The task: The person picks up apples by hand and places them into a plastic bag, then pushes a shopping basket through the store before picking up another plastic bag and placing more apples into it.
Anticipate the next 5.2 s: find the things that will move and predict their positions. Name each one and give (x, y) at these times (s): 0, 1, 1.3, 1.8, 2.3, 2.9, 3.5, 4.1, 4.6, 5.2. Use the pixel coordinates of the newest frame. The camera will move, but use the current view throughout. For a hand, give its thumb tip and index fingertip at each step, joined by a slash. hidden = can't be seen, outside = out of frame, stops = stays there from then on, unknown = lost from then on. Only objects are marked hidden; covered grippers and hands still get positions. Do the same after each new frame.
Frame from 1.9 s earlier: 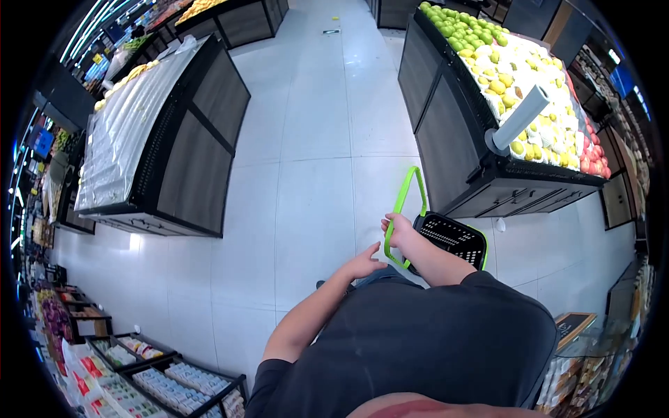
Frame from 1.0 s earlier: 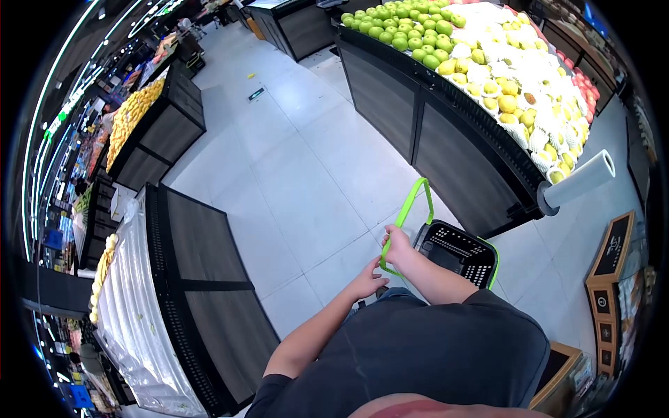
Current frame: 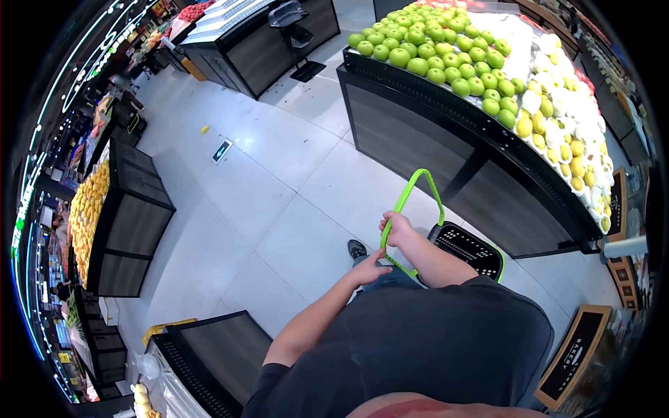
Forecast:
black shopping basket with green handles: (464, 251) (327, 148) (292, 126) (267, 95) (268, 83) (286, 63) (310, 46) (341, 22) (368, 11) (382, 6)
left hand: (391, 269)/(384, 249) (259, 147)/(263, 142) (246, 128)/(252, 122) (235, 93)/(243, 88) (245, 74)/(256, 68) (273, 54)/(280, 53) (307, 30)/(308, 33) (341, 13)/(343, 16) outside/(363, 1) (371, 0)/(372, 2)
right hand: (383, 214)/(384, 216) (273, 122)/(273, 123) (259, 104)/(258, 107) (254, 78)/(252, 80) (274, 58)/(272, 60) (288, 38)/(286, 41) (315, 19)/(315, 22) (348, 1)/(349, 6) outside (380, 2)/(379, 3)

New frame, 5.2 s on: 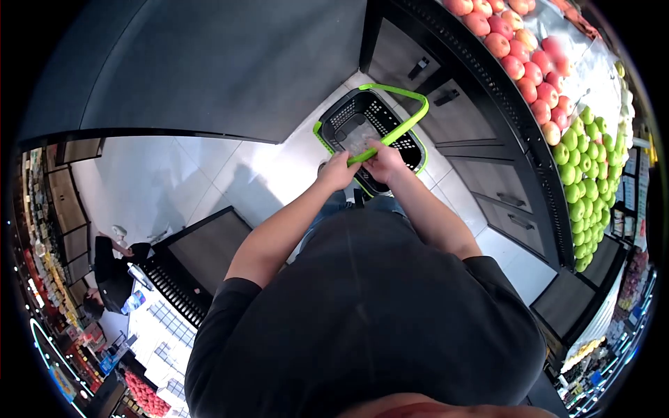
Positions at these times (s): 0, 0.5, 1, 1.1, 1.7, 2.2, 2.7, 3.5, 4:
black shopping basket with green handles: (368, 136) (351, 117) (356, 120) (355, 122) (360, 108) stops
left hand: (359, 164)/(350, 158) (360, 174)/(355, 170) (364, 179)/(361, 174) (371, 181)/(368, 176) (382, 186)/(377, 185) (420, 152)/(417, 151) (526, 136)/(525, 138) (563, 63)/(561, 60) (558, 21)/(556, 20)
right hand: (371, 140)/(368, 144) (376, 158)/(373, 160) (382, 165)/(382, 167) (382, 165)/(382, 171) (403, 168)/(406, 175) (463, 171)/(460, 173) (545, 143)/(544, 141) (568, 119)/(567, 112) (577, 46)/(582, 40)

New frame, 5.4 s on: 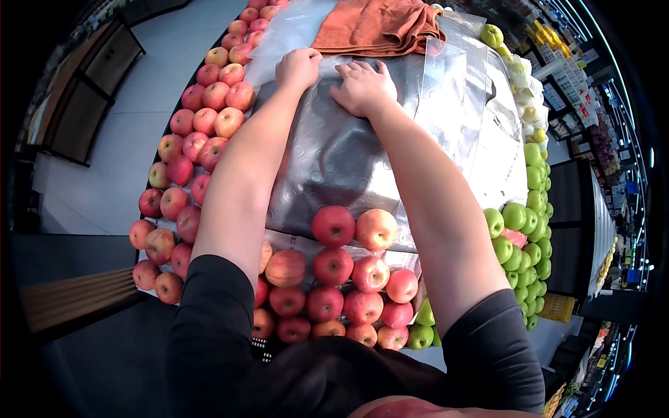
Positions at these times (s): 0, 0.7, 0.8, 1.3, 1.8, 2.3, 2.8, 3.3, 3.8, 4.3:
clear plastic bag: (284, 40) (287, 34) (288, 33) (293, 35) (186, 142) (292, 276) (333, 299) (338, 305) (315, 314) (354, 335)
right hand: (337, 88)/(344, 67) (338, 87)/(346, 72) (339, 87)/(346, 70) (339, 85)/(349, 59) (341, 81)/(350, 43) (384, 358)/(392, 303) (453, 341)/(447, 335) (427, 349)/(439, 355) (373, 364)/(392, 361) (446, 358)/(456, 369)

